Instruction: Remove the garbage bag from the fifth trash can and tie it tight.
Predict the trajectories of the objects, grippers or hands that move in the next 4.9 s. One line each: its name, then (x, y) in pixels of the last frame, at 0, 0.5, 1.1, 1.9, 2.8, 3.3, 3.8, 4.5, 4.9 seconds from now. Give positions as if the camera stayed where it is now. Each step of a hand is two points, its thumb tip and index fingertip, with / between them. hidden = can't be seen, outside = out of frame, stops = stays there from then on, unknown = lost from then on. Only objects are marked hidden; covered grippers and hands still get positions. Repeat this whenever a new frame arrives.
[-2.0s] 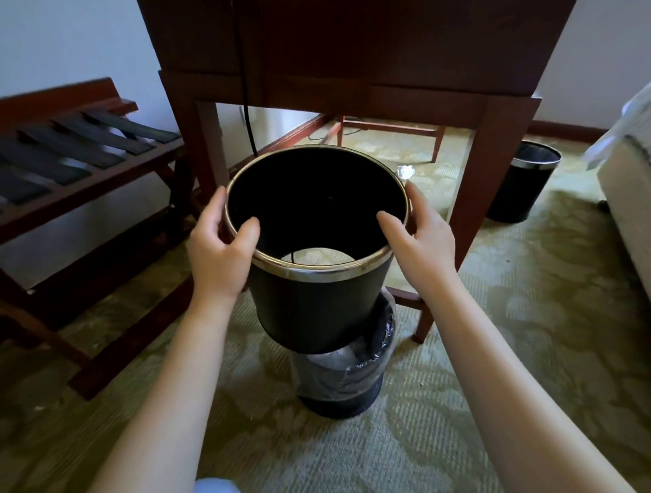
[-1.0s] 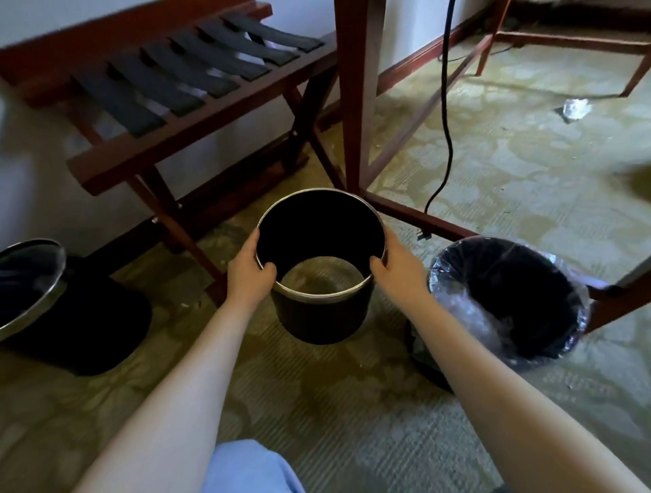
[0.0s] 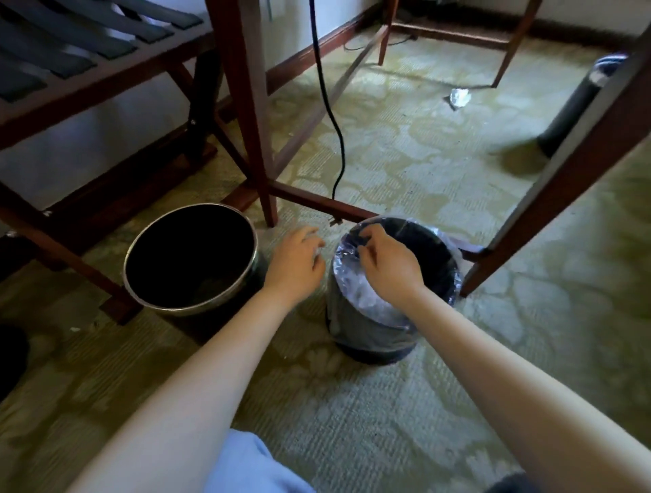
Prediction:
clear garbage bag with trash: (389, 285) (400, 286) (396, 292) (404, 295) (405, 283) (410, 281) (397, 278) (399, 289) (388, 284)
left hand: (319, 253)/(322, 240) (379, 336)/(369, 328) (379, 249)/(369, 257) (400, 263)/(385, 280) (377, 232)/(376, 238) (385, 200)/(361, 224) (348, 240)/(337, 240) (381, 224)/(372, 208) (375, 194)/(394, 179)
right hand: (361, 242)/(360, 231) (405, 332)/(408, 323) (416, 270)/(422, 259) (425, 256)/(431, 269) (448, 264)/(463, 279) (466, 212)/(466, 232) (436, 246)/(434, 252) (406, 263)/(427, 266) (381, 247)/(379, 219)

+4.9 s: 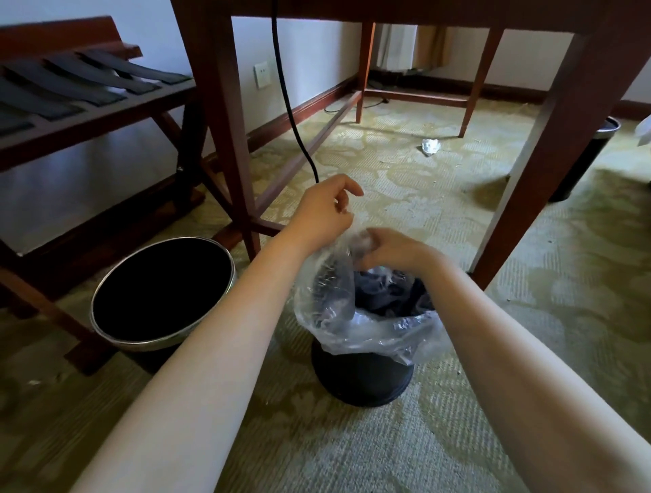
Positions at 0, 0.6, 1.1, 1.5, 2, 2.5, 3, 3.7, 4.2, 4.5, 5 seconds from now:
clear garbage bag with trash: (364, 303) (362, 300) (369, 299) (391, 309) (391, 307) (383, 293) (383, 289) (368, 294) (377, 295) (377, 296) (381, 289)
left hand: (343, 213)/(359, 197) (302, 241)/(316, 227) (319, 193)/(318, 203) (393, 239)/(389, 186) (381, 218)/(375, 233) (444, 283)/(404, 284) (380, 213)/(377, 216) (376, 259)/(364, 235) (359, 222)/(363, 221) (385, 229)/(357, 209) (357, 219)/(354, 215)
right hand: (356, 268)/(353, 242) (357, 255)/(380, 249) (394, 277)/(407, 273) (407, 235)/(413, 227) (423, 257)/(432, 257) (419, 240)/(421, 235) (433, 236)/(427, 244) (408, 236)/(416, 249) (373, 268)/(375, 201) (364, 254)/(387, 262) (366, 252)/(366, 219)

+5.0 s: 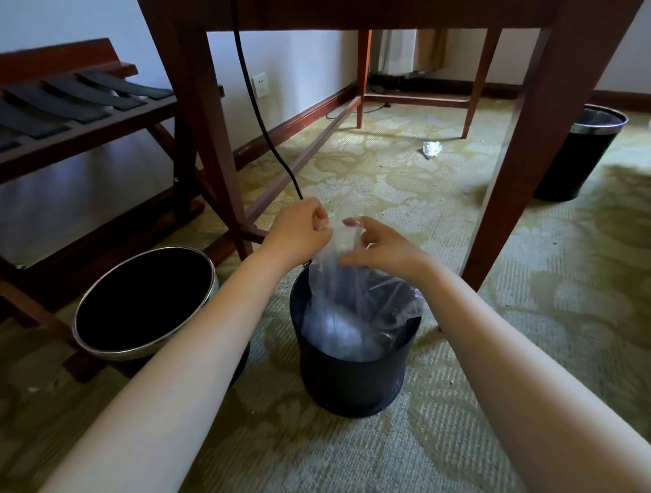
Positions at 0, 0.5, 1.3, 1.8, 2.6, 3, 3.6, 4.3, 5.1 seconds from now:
clear garbage bag with trash: (354, 297) (356, 299) (351, 305) (352, 305) (356, 311) (357, 316) (355, 315) (357, 317) (352, 315)
left hand: (328, 227)/(325, 222) (362, 281)/(355, 233) (363, 229)/(363, 244) (324, 258)/(322, 267) (343, 260)/(344, 273) (368, 277)/(369, 263) (352, 283)/(348, 257) (396, 285)/(382, 300) (358, 262)/(358, 263)
right hand: (337, 259)/(340, 226) (340, 240)/(354, 242) (371, 299)/(381, 305) (378, 259)/(393, 260) (353, 259)/(359, 248) (383, 262)/(387, 252) (386, 258)/(395, 270) (408, 274)/(373, 259) (379, 272)/(374, 285)

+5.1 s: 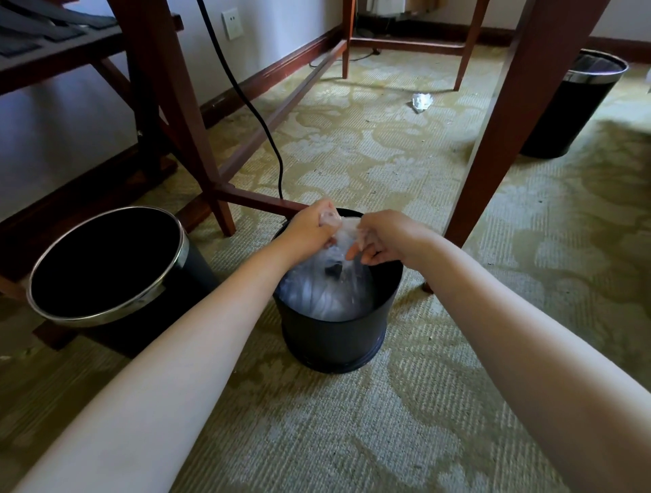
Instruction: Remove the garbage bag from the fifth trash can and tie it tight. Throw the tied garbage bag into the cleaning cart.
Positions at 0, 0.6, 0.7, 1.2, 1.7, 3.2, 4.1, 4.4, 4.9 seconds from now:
clear garbage bag with trash: (330, 275) (327, 278) (327, 279) (328, 279) (329, 274) (333, 286) outside outside (75, 460)
left hand: (337, 220)/(336, 221) (335, 233)/(320, 223) (332, 237)/(323, 225) (320, 228)/(330, 222) (332, 229)/(342, 220) (323, 272)/(314, 278) (18, 76)/(18, 95) outside (52, 449)/(59, 447)
right hand: (358, 229)/(352, 244) (349, 264)/(349, 266) (361, 249)/(351, 249) (341, 253)/(348, 256) (357, 227)/(359, 225) (364, 254)/(357, 231) (92, 52)/(109, 62) outside (112, 396)/(101, 400)

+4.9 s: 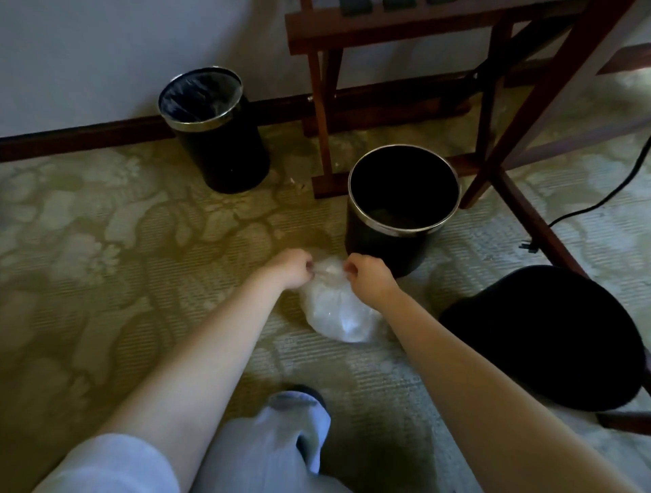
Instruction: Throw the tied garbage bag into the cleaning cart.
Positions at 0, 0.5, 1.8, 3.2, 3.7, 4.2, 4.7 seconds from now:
left hand: (314, 273)/(314, 273) (316, 224)/(315, 213) unknown
right hand: (351, 275)/(344, 271) (342, 225)/(342, 218) unknown

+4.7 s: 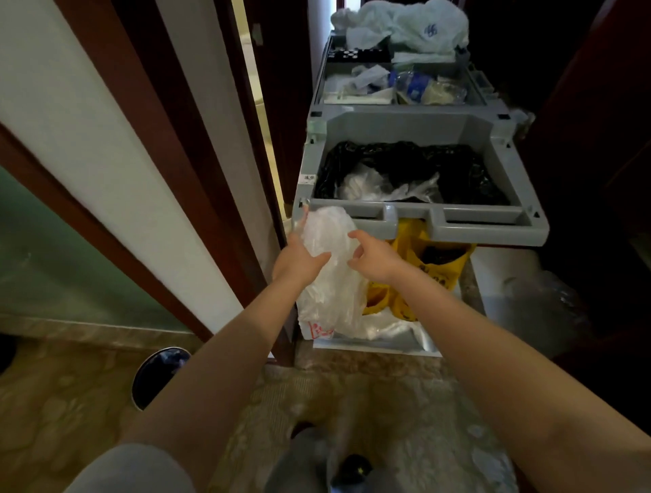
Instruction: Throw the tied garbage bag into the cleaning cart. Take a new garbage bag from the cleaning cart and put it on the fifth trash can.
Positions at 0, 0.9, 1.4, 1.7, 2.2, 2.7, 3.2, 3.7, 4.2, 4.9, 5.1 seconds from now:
empty clear garbage bag: (332, 269) (325, 270) (287, 262) (278, 284) (208, 436) outside hidden hidden hidden hidden hidden
left hand: (326, 251)/(296, 226) (311, 217)/(314, 209) (269, 201)/(274, 203) (256, 234)/(263, 241) (181, 455)/(185, 438) unknown
right hand: (348, 258)/(350, 231) (348, 224)/(341, 211) (346, 222)/(336, 208) (323, 223)/(323, 214) (175, 396)/(173, 382) unknown

